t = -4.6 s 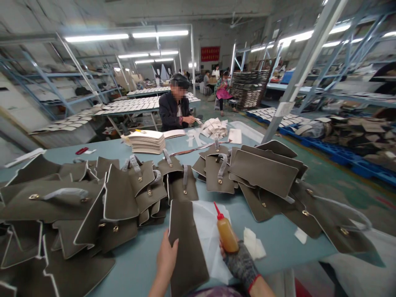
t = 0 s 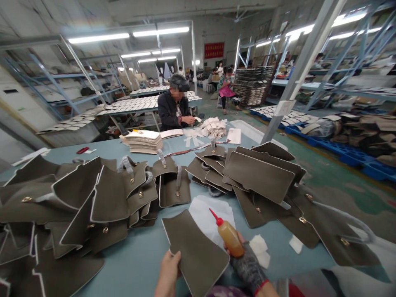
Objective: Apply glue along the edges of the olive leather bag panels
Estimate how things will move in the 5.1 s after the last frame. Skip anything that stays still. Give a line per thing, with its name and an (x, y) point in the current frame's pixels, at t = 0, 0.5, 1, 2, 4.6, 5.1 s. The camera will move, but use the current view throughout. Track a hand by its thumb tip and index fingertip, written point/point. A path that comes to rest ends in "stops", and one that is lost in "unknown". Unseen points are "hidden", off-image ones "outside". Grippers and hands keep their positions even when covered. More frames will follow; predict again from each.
glue bottle with red nozzle: hidden (232, 238) (229, 233) (224, 224) (231, 237) (232, 241)
olive leather bag panel: (194, 250) (187, 235) (184, 235) (183, 233) stops
left hand: (179, 248)/(180, 245) (188, 239)/(193, 226) (197, 239)/(194, 234) (189, 233)/(193, 234) (194, 243)/(200, 232) (195, 249)/(200, 237)

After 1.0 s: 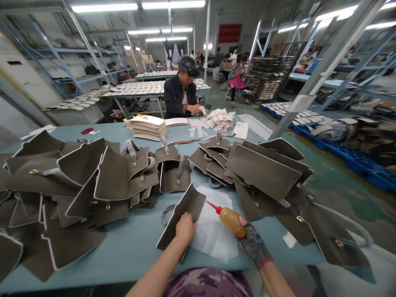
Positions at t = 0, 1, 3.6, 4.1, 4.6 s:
glue bottle with red nozzle: (226, 222) (222, 213) (228, 226) (228, 230) (227, 233)
olive leather bag panel: (183, 219) (181, 217) (183, 216) (183, 216) (171, 225)
left hand: (194, 224)/(192, 220) (187, 218)/(191, 219) (190, 227)/(197, 218) (191, 232)/(197, 222) (149, 235)/(155, 231)

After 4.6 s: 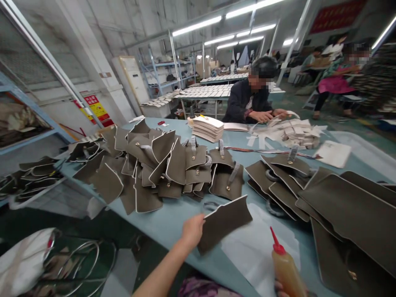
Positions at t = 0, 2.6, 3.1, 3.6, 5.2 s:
glue bottle with red nozzle: (287, 272) (312, 291) (303, 264) (293, 255) hidden
olive leather bag panel: (224, 223) (182, 210) stops
olive leather bag panel: hidden (239, 225) (229, 219) (226, 225) (226, 225)
left hand: (201, 220)/(205, 220) (258, 210)/(257, 211) (243, 230)/(244, 223) (240, 230)/(243, 226) (242, 233)/(242, 225)
right hand: (281, 262)/(279, 274) outside/(306, 287) (323, 268)/(313, 266) (307, 256)/(304, 257) unknown

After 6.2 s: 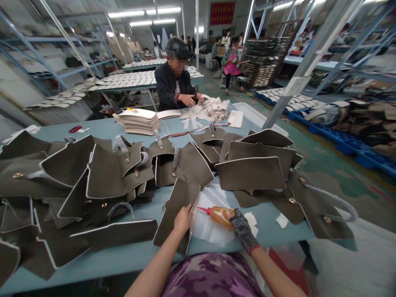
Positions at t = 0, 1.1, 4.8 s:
glue bottle with red nozzle: (222, 217) (231, 213) hidden
olive leather bag panel: (177, 214) (177, 214) (104, 176)
olive leather bag panel: (195, 165) (195, 165) (171, 212)
left hand: (190, 212)/(190, 206) (189, 215)/(193, 208) (185, 239)/(190, 231)
right hand: (227, 211)/(229, 213) (237, 217)/(229, 216) unknown

